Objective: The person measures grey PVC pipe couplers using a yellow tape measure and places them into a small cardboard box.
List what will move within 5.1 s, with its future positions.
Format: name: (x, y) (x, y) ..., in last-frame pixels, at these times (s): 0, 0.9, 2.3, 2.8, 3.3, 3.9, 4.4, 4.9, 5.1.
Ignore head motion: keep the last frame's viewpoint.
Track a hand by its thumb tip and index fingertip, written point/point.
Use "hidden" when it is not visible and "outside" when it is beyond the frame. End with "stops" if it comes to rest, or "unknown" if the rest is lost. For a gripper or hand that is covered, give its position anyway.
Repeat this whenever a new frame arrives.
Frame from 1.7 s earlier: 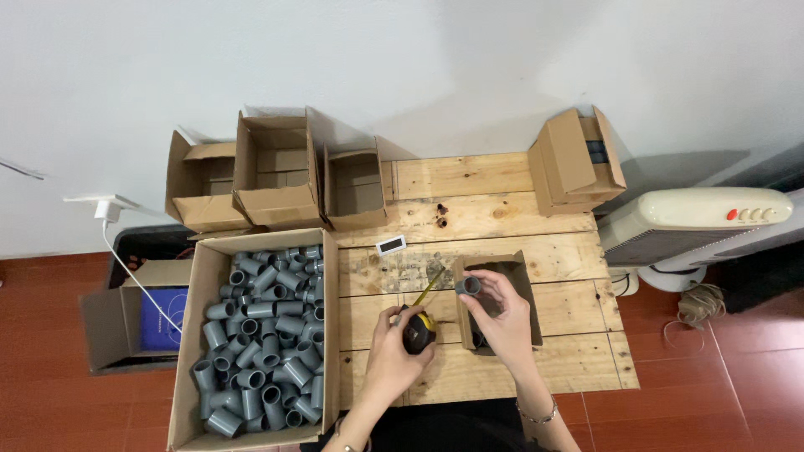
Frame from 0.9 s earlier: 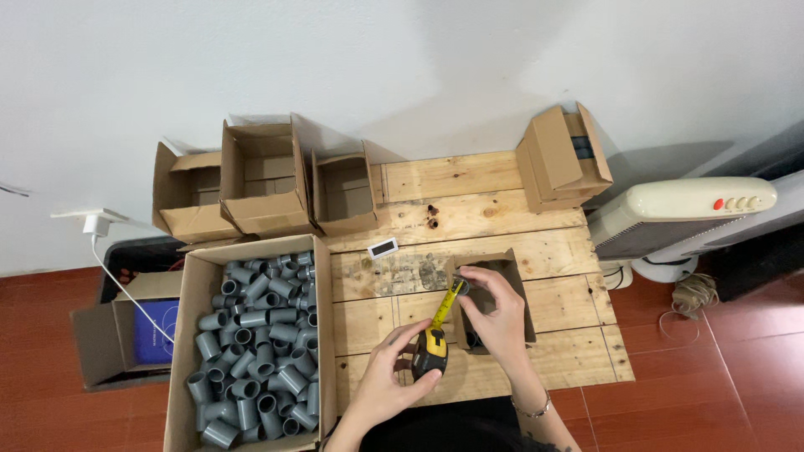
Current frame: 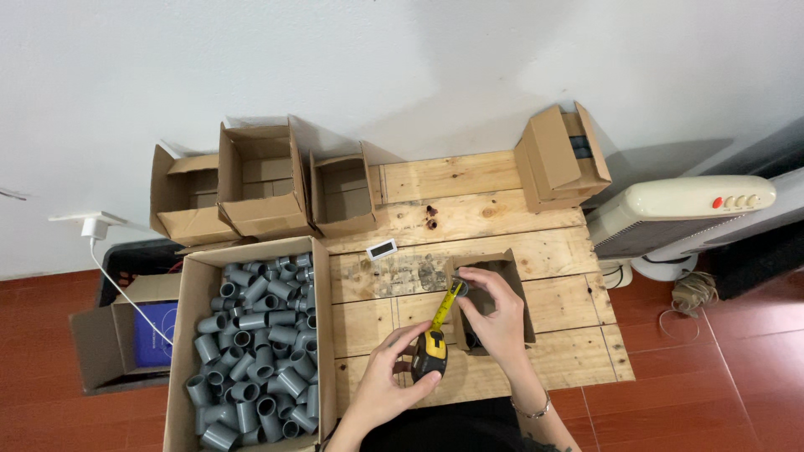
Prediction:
right hand: (458, 295)/(459, 274) (459, 295)/(458, 275) (460, 295)/(459, 270) (461, 295)/(459, 270) (461, 294)/(460, 271) (461, 294)/(459, 270) (477, 286)/(461, 272) stops

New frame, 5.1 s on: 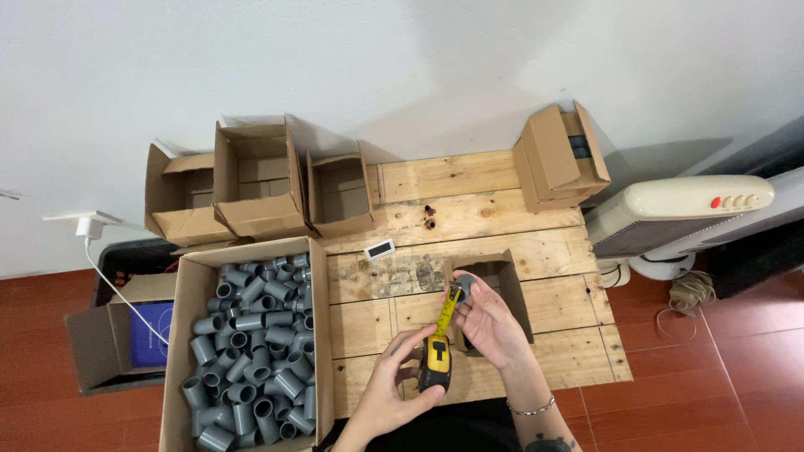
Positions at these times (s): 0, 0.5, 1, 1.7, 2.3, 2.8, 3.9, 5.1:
right hand: (473, 288)/(456, 274) (473, 288)/(456, 275) (473, 289)/(456, 276) (474, 288)/(456, 275) (474, 288)/(458, 275) (464, 297)/(470, 274) (459, 302)/(470, 282) (460, 302)/(470, 282)

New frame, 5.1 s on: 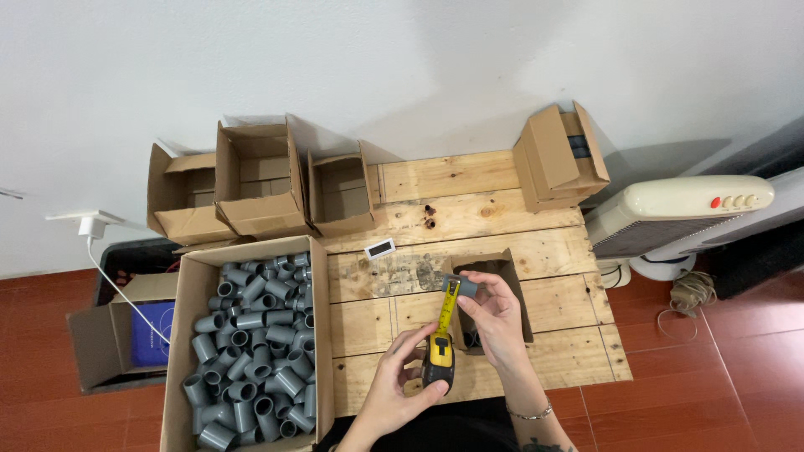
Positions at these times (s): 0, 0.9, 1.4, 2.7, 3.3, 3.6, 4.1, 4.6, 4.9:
yellow and black tape measure: (438, 360) (395, 337) (388, 342) (388, 342) (388, 342) (388, 342) (396, 335) (416, 349) (411, 346)
grey PVC pipe coupler: (460, 285) (485, 280) (479, 306) (463, 328) (463, 328) hidden hidden hidden hidden
grey PVC pipe coupler: hidden hidden hidden hidden hidden (400, 335) (464, 296) (461, 289) (449, 284)
left hand: (448, 382)/(440, 327) (410, 348)/(394, 311) (470, 348)/(463, 315) (246, 332)/(254, 313) (273, 327)/(259, 308) (405, 348)/(391, 324) (415, 349)/(397, 320) (428, 374)/(421, 318) (421, 369)/(423, 313)
right hand: (459, 301)/(470, 282) (497, 289)/(493, 266) (474, 312)/(469, 295) (481, 296)/(474, 280) (476, 300)/(468, 285) (406, 350)/(401, 316) (461, 306)/(461, 277) (454, 298)/(460, 278) (446, 293)/(452, 274)

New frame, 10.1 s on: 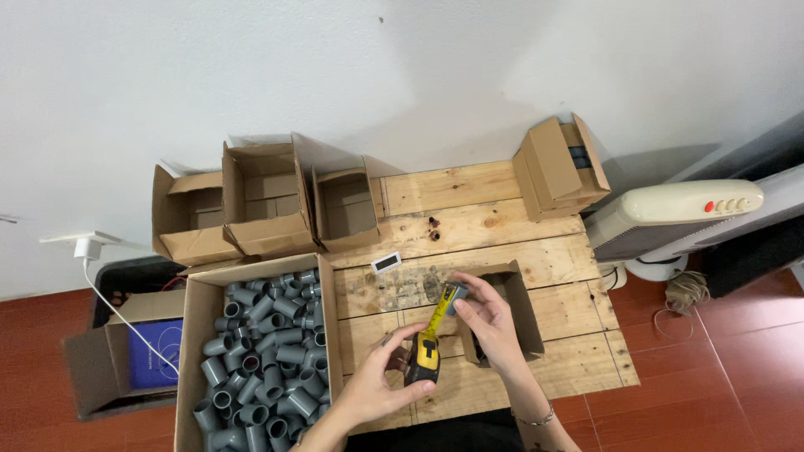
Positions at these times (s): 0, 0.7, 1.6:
right hand: (456, 303)/(453, 276) (472, 293)/(452, 283) (472, 294)/(452, 284)

